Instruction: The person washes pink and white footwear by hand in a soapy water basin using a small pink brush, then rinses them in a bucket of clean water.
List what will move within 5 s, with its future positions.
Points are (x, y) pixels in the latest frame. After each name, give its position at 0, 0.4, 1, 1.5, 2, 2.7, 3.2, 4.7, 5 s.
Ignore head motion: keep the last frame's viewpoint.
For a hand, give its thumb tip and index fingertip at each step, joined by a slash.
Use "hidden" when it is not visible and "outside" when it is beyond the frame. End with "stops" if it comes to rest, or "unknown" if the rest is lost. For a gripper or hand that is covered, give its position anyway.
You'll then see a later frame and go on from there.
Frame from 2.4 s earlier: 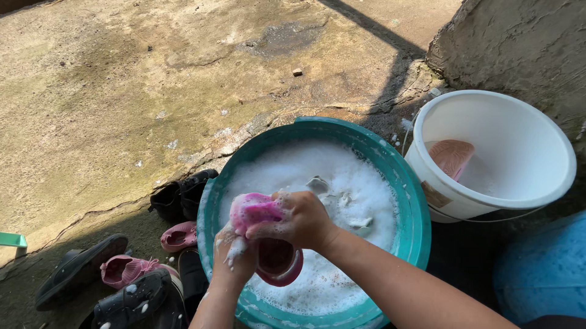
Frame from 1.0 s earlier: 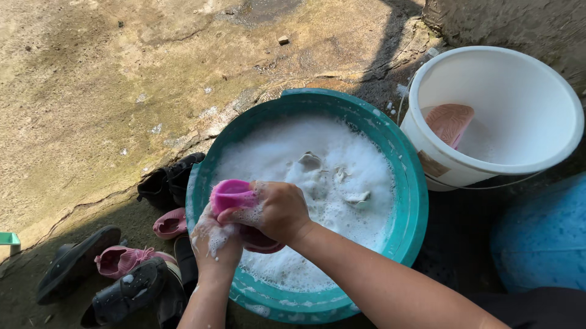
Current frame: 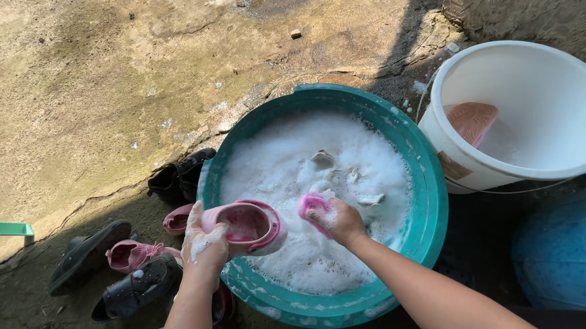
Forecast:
pink clog with charms: (244, 228) (249, 216) (257, 217) (244, 209) (238, 201) (240, 193) (249, 194) (252, 219) (246, 210)
small pink scrub brush: (317, 212) (261, 235) (291, 171) (345, 224) (273, 235) (272, 234) (292, 198) (340, 223) (273, 196)
left hand: (224, 226)/(201, 206) (231, 223)/(224, 205) (227, 206)/(259, 208) (221, 217)/(234, 214) (232, 212)/(237, 205) (229, 209)/(234, 204) (235, 206)/(242, 202) (243, 222)/(240, 214) (241, 215)/(246, 215)
right hand: (309, 214)/(323, 211) (268, 259)/(279, 233) (281, 203)/(290, 176) (336, 231)/(336, 228) (266, 203)/(256, 206) (276, 222)/(267, 224) (281, 216)/(284, 209) (340, 237)/(342, 234) (261, 204)/(276, 205)

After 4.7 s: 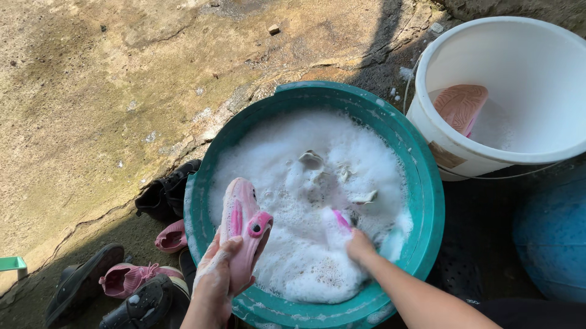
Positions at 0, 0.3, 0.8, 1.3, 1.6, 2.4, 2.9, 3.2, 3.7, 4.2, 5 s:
pink clog with charms: (244, 230) (237, 221) (235, 206) (226, 219) (213, 202) (206, 194) (206, 179) (218, 180) (228, 192) (246, 203) (266, 240)
small pink scrub brush: (340, 222) (262, 205) (241, 223) (333, 234) (228, 200) (369, 233) (242, 210) (249, 197) (325, 244) (277, 209) (327, 199)
left hand: (233, 235)/(231, 225) (231, 227)/(238, 225) (223, 221)/(230, 213) (209, 222)/(225, 217) (215, 213)/(218, 203) (209, 203)/(215, 183) (216, 198)/(210, 185) (220, 197)/(225, 182) (212, 199)/(224, 192) (243, 219)/(249, 207) (252, 251)/(255, 229)
right hand: (340, 236)/(342, 233) (250, 216)/(267, 213) (236, 241)/(249, 221) (330, 243)/(339, 241) (223, 220)/(242, 212) (354, 239)/(353, 232) (235, 242)/(246, 208) (245, 232)/(255, 199) (319, 245)/(329, 240) (273, 218)/(280, 200) (328, 212)/(343, 204)

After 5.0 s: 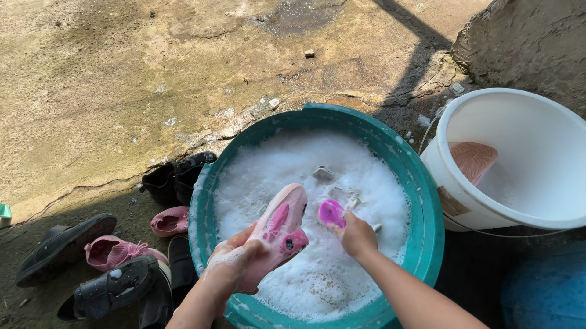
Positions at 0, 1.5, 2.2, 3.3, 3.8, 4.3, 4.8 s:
pink clog with charms: (275, 236) (275, 231) (273, 202) (226, 220) (220, 234) (223, 234) (225, 237)
small pink scrub brush: (331, 215) (322, 176) (325, 163) (273, 198) (275, 196) (338, 227) (297, 197)
left hand: (261, 243)/(264, 224) (240, 219)/(258, 232) (266, 198)/(258, 207) (241, 181)/(280, 178) (228, 184)/(274, 188) (223, 200)/(259, 201) (278, 234)/(272, 223)
right hand: (330, 227)/(345, 223) (330, 190)/(321, 182) (314, 189)/(316, 167) (266, 189)/(274, 188) (259, 183)/(275, 176) (326, 225)/(344, 222) (298, 183)/(296, 194)

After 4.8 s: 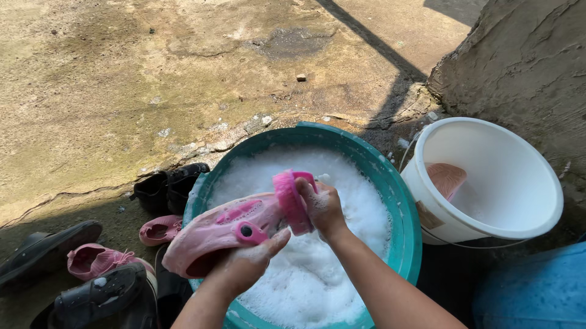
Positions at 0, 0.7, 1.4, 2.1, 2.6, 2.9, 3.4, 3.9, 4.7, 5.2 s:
pink clog with charms: (231, 232) (233, 234) (232, 208) (224, 235) (243, 226) (230, 226) (244, 217) (238, 218) (217, 219) (224, 219)
small pink scrub brush: (296, 200) (273, 204) (325, 255) (282, 221) (307, 198) (294, 192) (333, 253) (292, 192) (307, 216) (305, 178)
left hand: (281, 230)/(273, 221) (289, 248)/(281, 240) (219, 201)/(236, 194) (257, 199)/(280, 202) (254, 194)/(274, 195) (238, 192)/(265, 192) (210, 188)/(253, 190) (245, 200)/(258, 198) (255, 213)/(258, 218) (266, 220)/(264, 224)
right hand: (298, 186)/(295, 197) (283, 198)/(292, 196) (324, 265)/(339, 262) (282, 210)/(288, 201) (295, 195)/(295, 198) (282, 190)/(285, 189) (336, 268)/(339, 258) (286, 183)/(287, 188) (304, 201)/(304, 204) (304, 169)/(308, 180)

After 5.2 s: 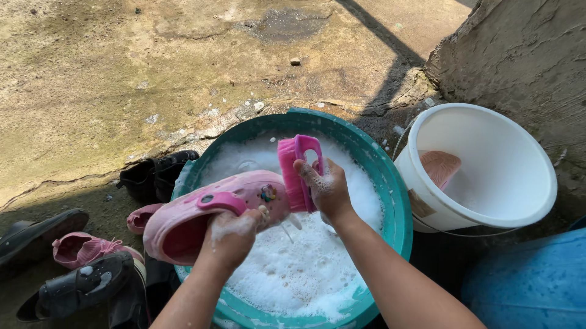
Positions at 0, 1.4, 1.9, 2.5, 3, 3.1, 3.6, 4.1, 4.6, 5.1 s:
pink clog with charms: (218, 215) (225, 228) (214, 227) (215, 225) (233, 225) (231, 222) (226, 205) (232, 183) (228, 208) (262, 197)
small pink scrub brush: (301, 172) (308, 201) (257, 207) (260, 204) (319, 267) (310, 248) (265, 233) (333, 231) (287, 177) (298, 256)
left hand: (261, 215)/(260, 220) (268, 248)/(260, 253) (258, 248)/(259, 229) (261, 249)/(261, 230) (204, 184)/(264, 197) (194, 179)/(260, 191) (201, 176)/(259, 175) (232, 175)/(230, 166) (243, 193)/(230, 208) (234, 177)/(238, 190)
right hand: (300, 163)/(305, 174) (300, 207)/(302, 183) (266, 222)/(271, 203) (263, 218)/(275, 206) (323, 272)/(324, 261) (308, 248)/(312, 246) (253, 227)/(267, 202) (335, 243)/(339, 236) (274, 182)/(285, 180) (316, 192)/(315, 183)

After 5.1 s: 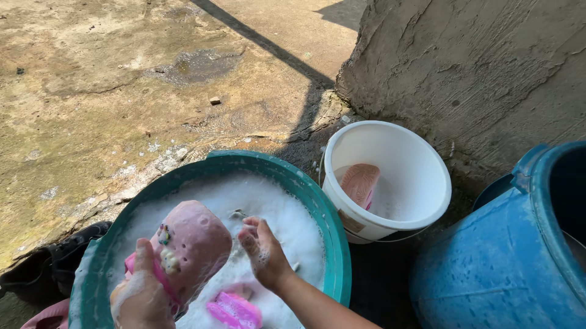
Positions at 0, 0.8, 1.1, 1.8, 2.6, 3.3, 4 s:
pink clog with charms: (183, 254) (363, 136) (370, 154) (346, 169) (355, 178) (353, 183) (342, 174)
pink clog with charms: (360, 186) (368, 198) (369, 200) (392, 149) (374, 195) (377, 212) (377, 156)
left hand: (141, 241)/(153, 251) (363, 155)/(362, 144) (375, 155)/(378, 150) (351, 188)/(350, 184) (348, 168)/(347, 151) (347, 192)/(347, 174) (348, 183)/(344, 162)
right hand: (244, 234)/(246, 222) (348, 167)/(358, 150) (362, 186)/(365, 167) (410, 147)/(388, 138) (366, 165)/(361, 162) (366, 200)/(362, 191) (374, 169)/(371, 164)

